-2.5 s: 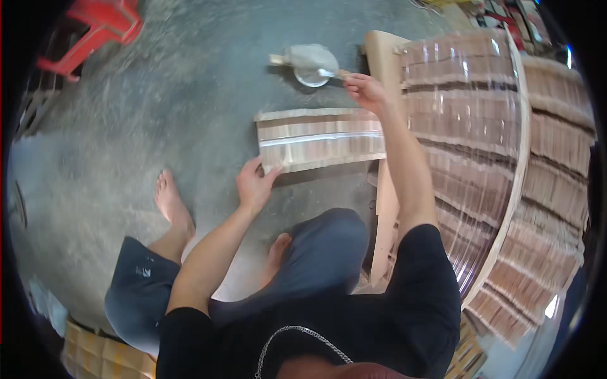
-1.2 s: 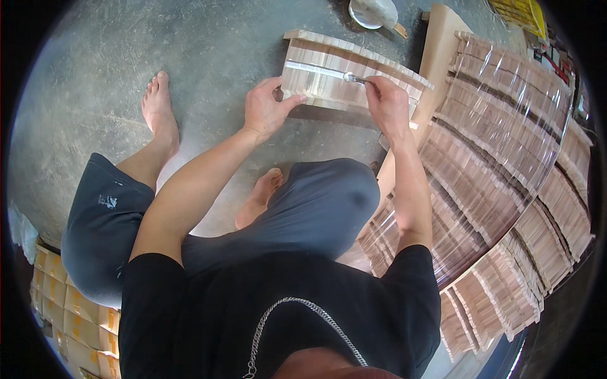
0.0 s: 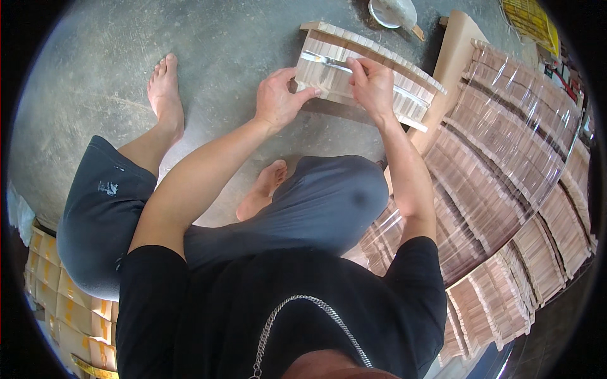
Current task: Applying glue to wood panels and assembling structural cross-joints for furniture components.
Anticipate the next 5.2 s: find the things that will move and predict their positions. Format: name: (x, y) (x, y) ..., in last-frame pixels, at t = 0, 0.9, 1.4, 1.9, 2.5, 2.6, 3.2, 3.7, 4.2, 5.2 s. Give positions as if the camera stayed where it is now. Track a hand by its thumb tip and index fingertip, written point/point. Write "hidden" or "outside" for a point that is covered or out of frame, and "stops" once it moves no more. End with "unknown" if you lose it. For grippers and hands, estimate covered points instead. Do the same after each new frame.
small metal glue applicator: (334, 63) (357, 72) (426, 106) (432, 109) (426, 106) (431, 109) (420, 100) (362, 72) (377, 80) (419, 105)
right hand: (348, 60)/(346, 67) (369, 68)/(368, 74) (435, 105)/(432, 110) (441, 112)/(442, 114) (431, 113)/(431, 112) (431, 112)/(431, 112) (427, 108)/(427, 105) (377, 78)/(375, 75) (393, 87)/(391, 84) (423, 114)/(421, 110)

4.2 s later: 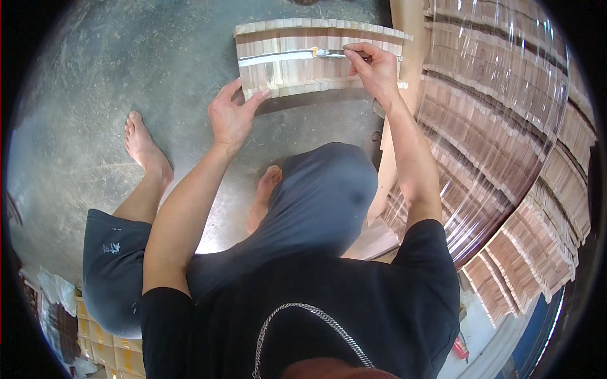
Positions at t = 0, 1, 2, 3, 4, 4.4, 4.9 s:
small metal glue applicator: (331, 53) (389, 61) outside outside (399, 67) (379, 59) (404, 60)
right hand: (349, 53)/(347, 51) (397, 69)/(393, 65) outside outside (415, 70)/(409, 76) (394, 56)/(390, 69) (412, 52)/(416, 65)

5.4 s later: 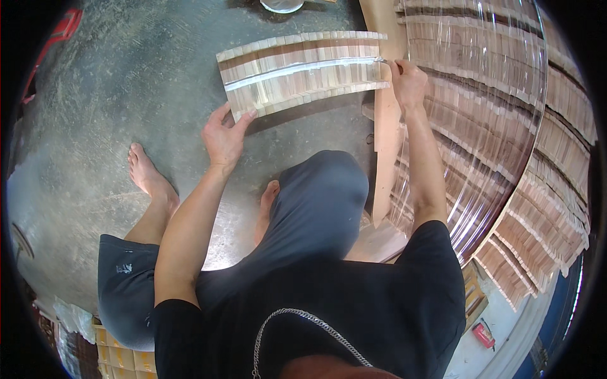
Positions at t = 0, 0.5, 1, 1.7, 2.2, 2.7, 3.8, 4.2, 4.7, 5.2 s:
small metal glue applicator: (385, 62) (377, 60) (342, 60) (364, 61) (348, 27) hidden hidden hidden hidden hidden
left hand: (252, 111)/(235, 101) (253, 112)/(235, 103) (255, 112)/(238, 102) (252, 111)/(236, 103) (252, 112)/(236, 102) (252, 114)/(237, 104) (251, 112)/(234, 103) (251, 112)/(233, 104) (245, 113)/(228, 103) (240, 117)/(222, 108)
right hand: (393, 60)/(396, 63) (382, 61)/(386, 64) (344, 61)/(347, 60) (375, 62)/(375, 63) (364, 29)/(369, 31) (366, 7)/(366, 9) (386, 74)/(378, 60) (382, 75)/(380, 67) (376, 96)/(359, 87) (376, 78)/(364, 69)

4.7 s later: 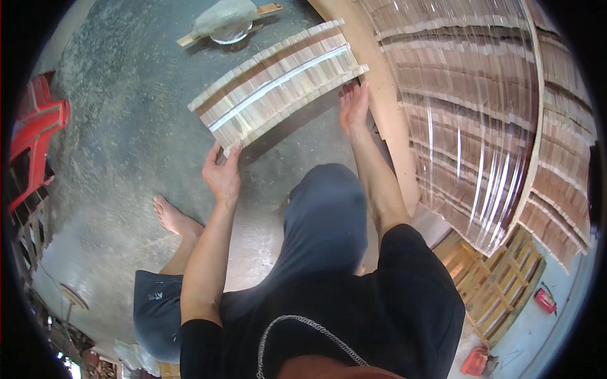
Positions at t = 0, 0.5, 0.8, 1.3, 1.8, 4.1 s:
bundle of wooden H-shaped pieces: (280, 83) (275, 84) (265, 95) (261, 100) (239, 58) hidden
left hand: (238, 145)/(223, 140) (234, 151)/(219, 146) (224, 158)/(212, 153) (230, 158)/(211, 146) (168, 172)/(144, 137) unknown
right hand: (362, 83)/(346, 79) (354, 66)/(343, 60) (345, 71)/(337, 66) (341, 78)/(337, 66) (425, 56)/(417, 33) unknown

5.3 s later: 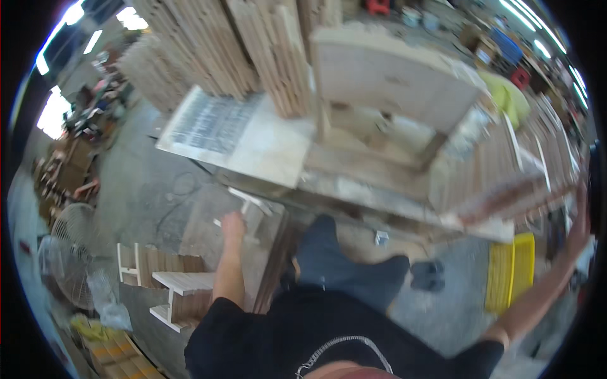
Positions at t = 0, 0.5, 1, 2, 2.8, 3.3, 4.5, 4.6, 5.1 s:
wooden H-shaped leg frame: (245, 212) (238, 188) (370, 220) (368, 215) (386, 130) hidden (374, 153) (348, 150) (275, 147)
wooden H-shaped leg frame: hidden (380, 198) (369, 214) (366, 216) (395, 137) hidden (376, 157) (351, 154) (278, 144)
left hand: (247, 215)/(242, 215) (251, 199)/(252, 190) (356, 227)/(360, 219) (358, 219)/(363, 217) (372, 143)/(365, 142) (380, 130)/(374, 128) (349, 164)/(346, 161) (325, 164)/(328, 165) (259, 155)/(268, 163)
right hand: (580, 190)/(581, 177) (384, 214)/(383, 213) (379, 229)/(375, 226) (371, 225)/(370, 226) (394, 150)/(401, 154) (408, 173)/(419, 166) (416, 244)/(419, 231) (423, 239)/(424, 225) (560, 169)/(560, 144)

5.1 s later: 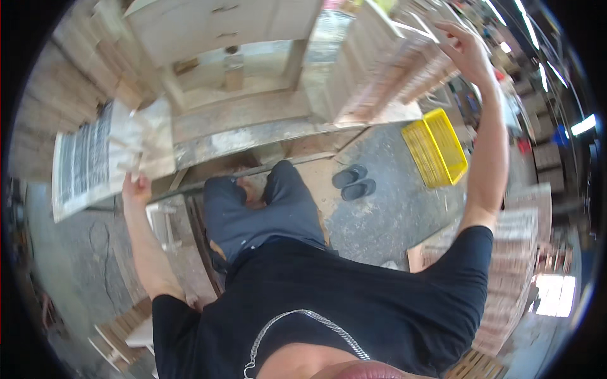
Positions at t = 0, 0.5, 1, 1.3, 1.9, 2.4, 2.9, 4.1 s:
wooden H-shaped leg frame: (163, 226) (156, 222) (218, 202) (259, 182) (248, 127) (239, 64) (230, 68) (132, 119)
wooden H-shaped leg frame: (422, 31) (336, 82) (238, 162) (257, 179) (249, 125) (254, 68) (249, 69) (146, 114)
left hand: (129, 168)/(141, 170) (159, 229)/(155, 232) (208, 218)/(202, 210) (248, 193)/(250, 190) (233, 147)/(238, 142) (232, 77)/(223, 79) (227, 76)/(219, 77) (129, 172)/(122, 169)
right hand: (444, 44)/(438, 24) (478, 38)/(476, 28) (258, 183)/(258, 183) (275, 186)/(270, 186) (268, 129)/(259, 136) (272, 55)/(258, 70) (336, 169)/(331, 173) (163, 112)/(159, 100)

